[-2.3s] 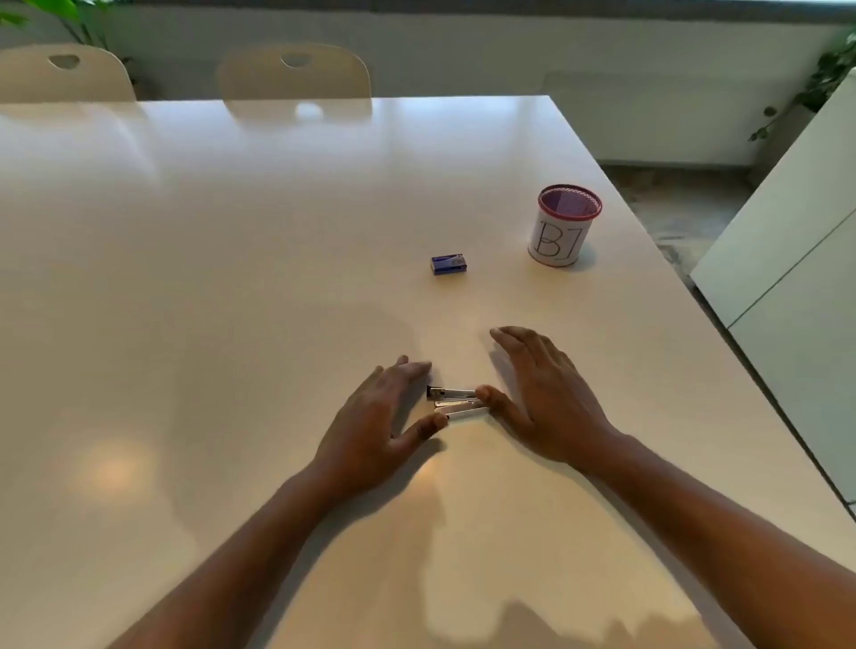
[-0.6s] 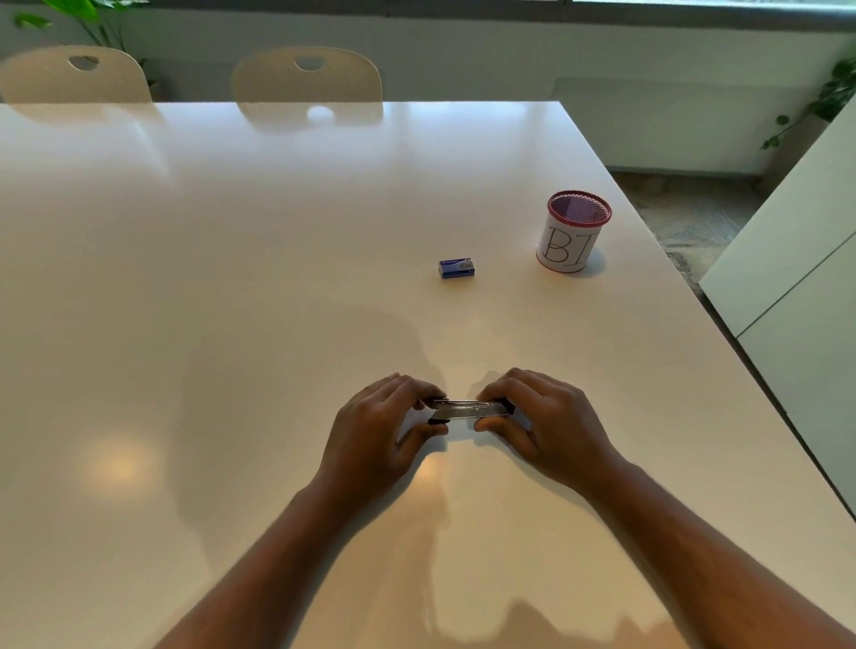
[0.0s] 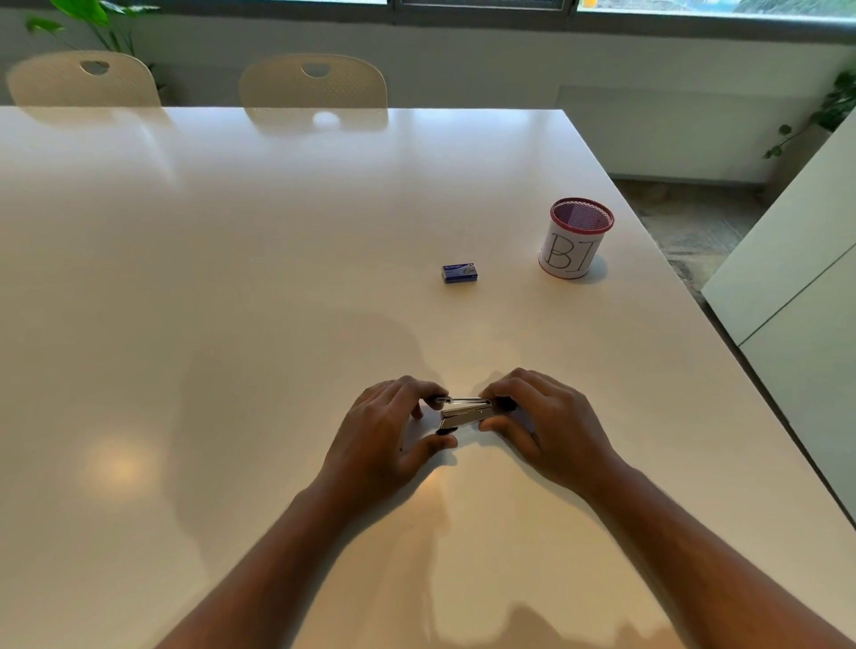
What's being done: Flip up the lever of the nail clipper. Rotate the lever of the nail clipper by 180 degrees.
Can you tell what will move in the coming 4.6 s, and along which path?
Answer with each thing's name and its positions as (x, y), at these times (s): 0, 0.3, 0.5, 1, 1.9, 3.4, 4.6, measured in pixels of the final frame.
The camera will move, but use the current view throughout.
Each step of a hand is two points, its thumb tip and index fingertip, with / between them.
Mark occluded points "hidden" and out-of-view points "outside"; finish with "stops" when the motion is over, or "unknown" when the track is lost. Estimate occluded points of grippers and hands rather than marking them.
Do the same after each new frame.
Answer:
small metal stapler: (469, 411) (470, 413) (469, 414) (469, 414) (475, 379) (449, 382) (489, 389)
left hand: (456, 430)/(444, 397) (451, 424)/(442, 404) (447, 422)/(441, 405) (449, 422)/(443, 406) (444, 384)/(445, 375) (454, 392)/(455, 367) (441, 394)/(447, 375)
right hand: (481, 413)/(488, 393) (480, 416)/(488, 397) (477, 417)/(487, 399) (478, 417)/(488, 401) (492, 373)/(489, 405) (442, 391)/(448, 368) (543, 367)/(546, 345)

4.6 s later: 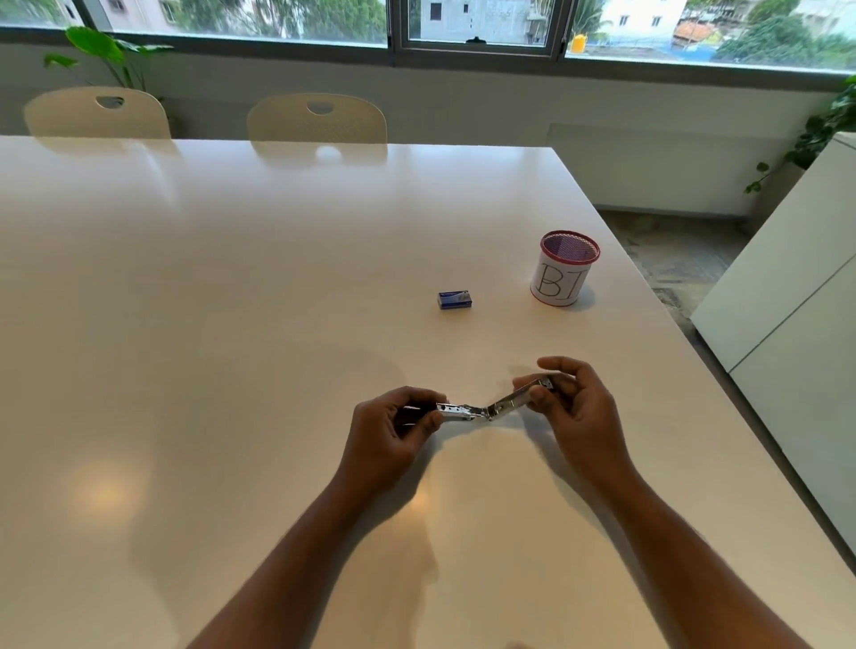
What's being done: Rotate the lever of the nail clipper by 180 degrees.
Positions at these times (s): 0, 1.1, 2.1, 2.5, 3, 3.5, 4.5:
small metal stapler: (483, 412) (458, 417) (472, 417) (485, 416) (438, 414) (454, 413) (480, 410)
right hand: (535, 391)/(538, 369) (464, 413)/(455, 408) (488, 409)/(487, 401) (445, 416)/(462, 412) (444, 409)/(452, 401) (465, 409)/(462, 400) (484, 422)/(483, 399)

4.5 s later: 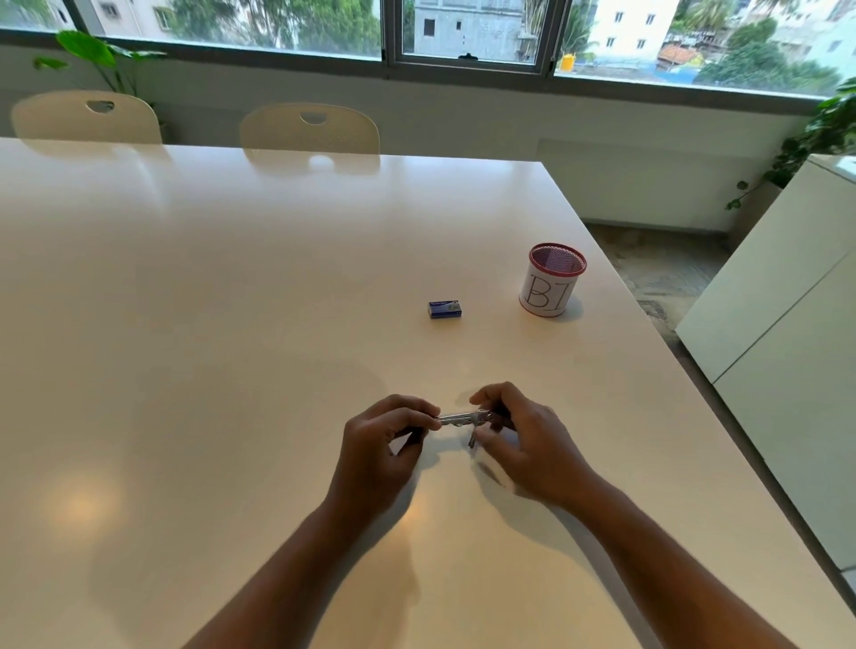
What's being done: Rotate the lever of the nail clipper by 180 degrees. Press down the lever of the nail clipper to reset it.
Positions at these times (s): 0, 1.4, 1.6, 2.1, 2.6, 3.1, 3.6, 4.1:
small metal stapler: (468, 419) (466, 396) (461, 412) (454, 390) (459, 411) (461, 408) (462, 408) (467, 400)
left hand: (418, 425)/(432, 420) (424, 409)/(436, 390) (423, 419)/(432, 403) (407, 390)/(421, 380) (406, 383)/(421, 390) (410, 393)/(422, 387) (406, 394)/(426, 387) (419, 403)/(423, 382)
right hand: (471, 431)/(471, 408) (478, 408)/(470, 380) (477, 417)/(461, 391) (468, 396)/(457, 372) (475, 393)/(473, 405) (477, 389)/(478, 403) (482, 387)/(487, 405) (491, 377)/(487, 397)

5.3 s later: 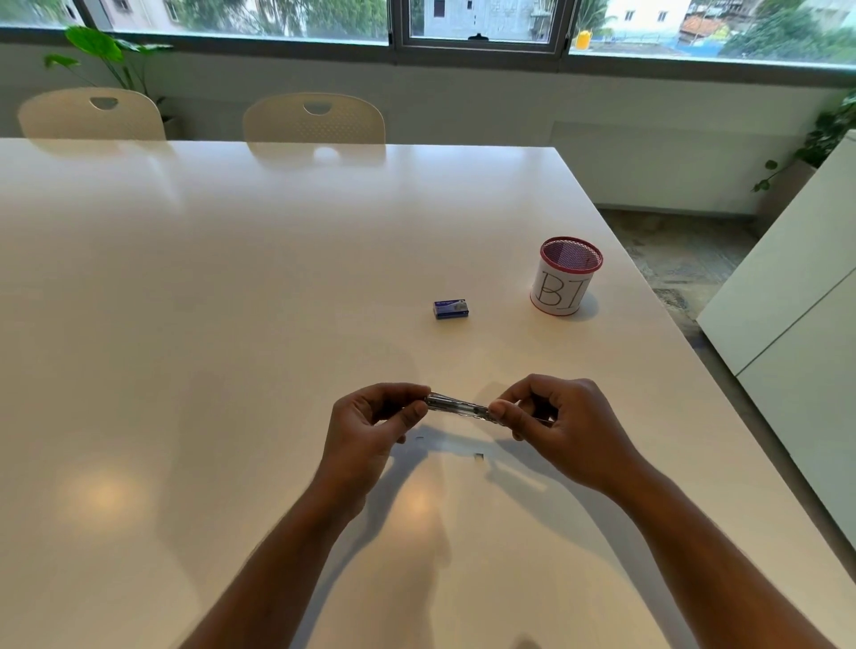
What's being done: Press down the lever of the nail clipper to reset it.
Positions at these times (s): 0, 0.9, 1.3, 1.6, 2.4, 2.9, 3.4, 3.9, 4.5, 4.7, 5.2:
small metal stapler: (472, 409) (473, 409) (482, 397) (481, 405) (459, 387) (480, 395) (482, 394) (482, 395) (480, 390) (479, 398) (492, 390)
left hand: (420, 407)/(424, 391) (429, 403)/(425, 387) (430, 412)/(427, 383) (433, 412)/(430, 378) (418, 379)/(430, 367) (427, 366)/(423, 355) (439, 371)/(439, 358) (435, 372)/(440, 362) (435, 389)/(433, 368) (406, 377)/(407, 366) (395, 389)/(397, 381)
right hand: (496, 401)/(498, 404) (497, 409)/(501, 406) (491, 418)/(494, 396) (489, 423)/(488, 407) (479, 397)/(450, 358) (482, 404)/(461, 408) (483, 398)/(458, 414) (485, 388)/(462, 407) (482, 395)/(476, 405) (486, 408)/(483, 397) (490, 395)/(488, 401)

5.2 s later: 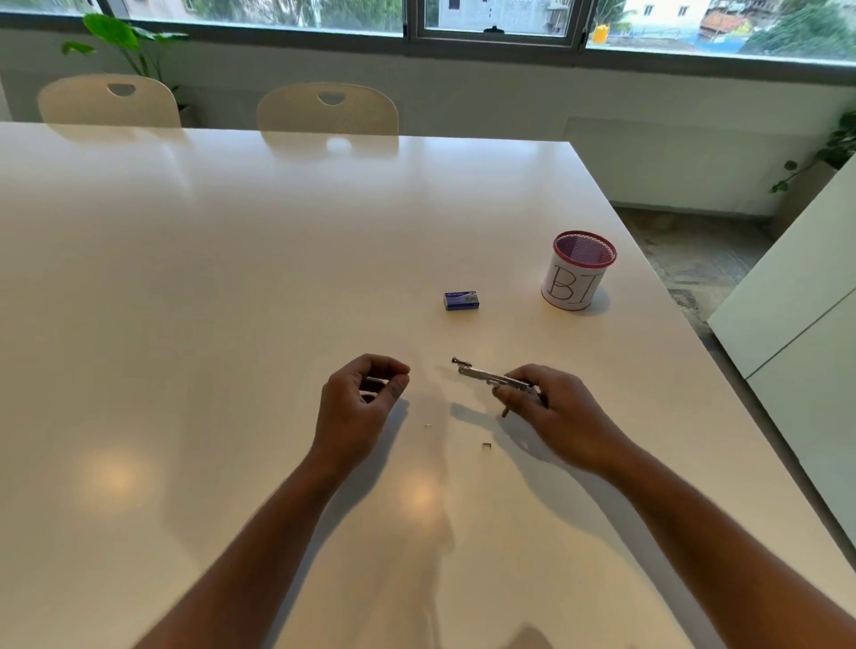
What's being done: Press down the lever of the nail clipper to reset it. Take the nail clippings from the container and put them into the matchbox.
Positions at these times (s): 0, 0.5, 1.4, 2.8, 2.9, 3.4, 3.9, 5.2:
small metal stapler: (502, 381) (511, 430) (507, 430) (474, 408) (481, 407) (493, 410) stops
left hand: (404, 378)/(407, 370) (453, 389)/(451, 367) (445, 405)/(448, 382) (427, 408)/(430, 394) (425, 406)/(425, 392) (436, 426)/(409, 376) (442, 462)/(404, 370) (441, 459)/(404, 369)
right hand: (499, 387)/(497, 392) (497, 412)/(483, 449) (518, 423)/(483, 416) (485, 413)/(485, 395) (493, 411)/(499, 386) (484, 455)/(489, 437) (489, 446)/(492, 444) (586, 249)/(590, 252)

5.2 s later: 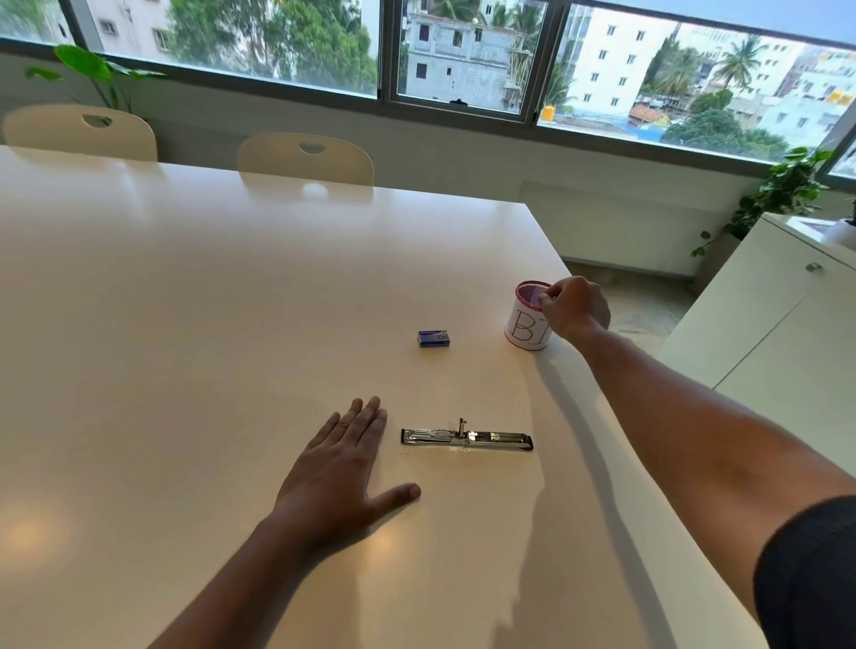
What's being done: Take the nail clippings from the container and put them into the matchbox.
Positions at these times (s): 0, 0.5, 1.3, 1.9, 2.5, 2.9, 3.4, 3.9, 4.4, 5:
left hand: (418, 483)/(383, 398) (419, 485)/(384, 398) (413, 500)/(383, 413) (415, 517)/(383, 434) (418, 566)/(385, 470) (420, 566)/(385, 471) (423, 569)/(386, 471) (424, 570)/(389, 469) (413, 496)/(373, 410) (432, 469)/(395, 380)
right hand: (543, 296)/(547, 299) (477, 389)/(476, 389) (444, 489)/(437, 478) (491, 607)/(485, 588) outside outside outside outside (497, 476)/(493, 487) (530, 302)/(531, 313)

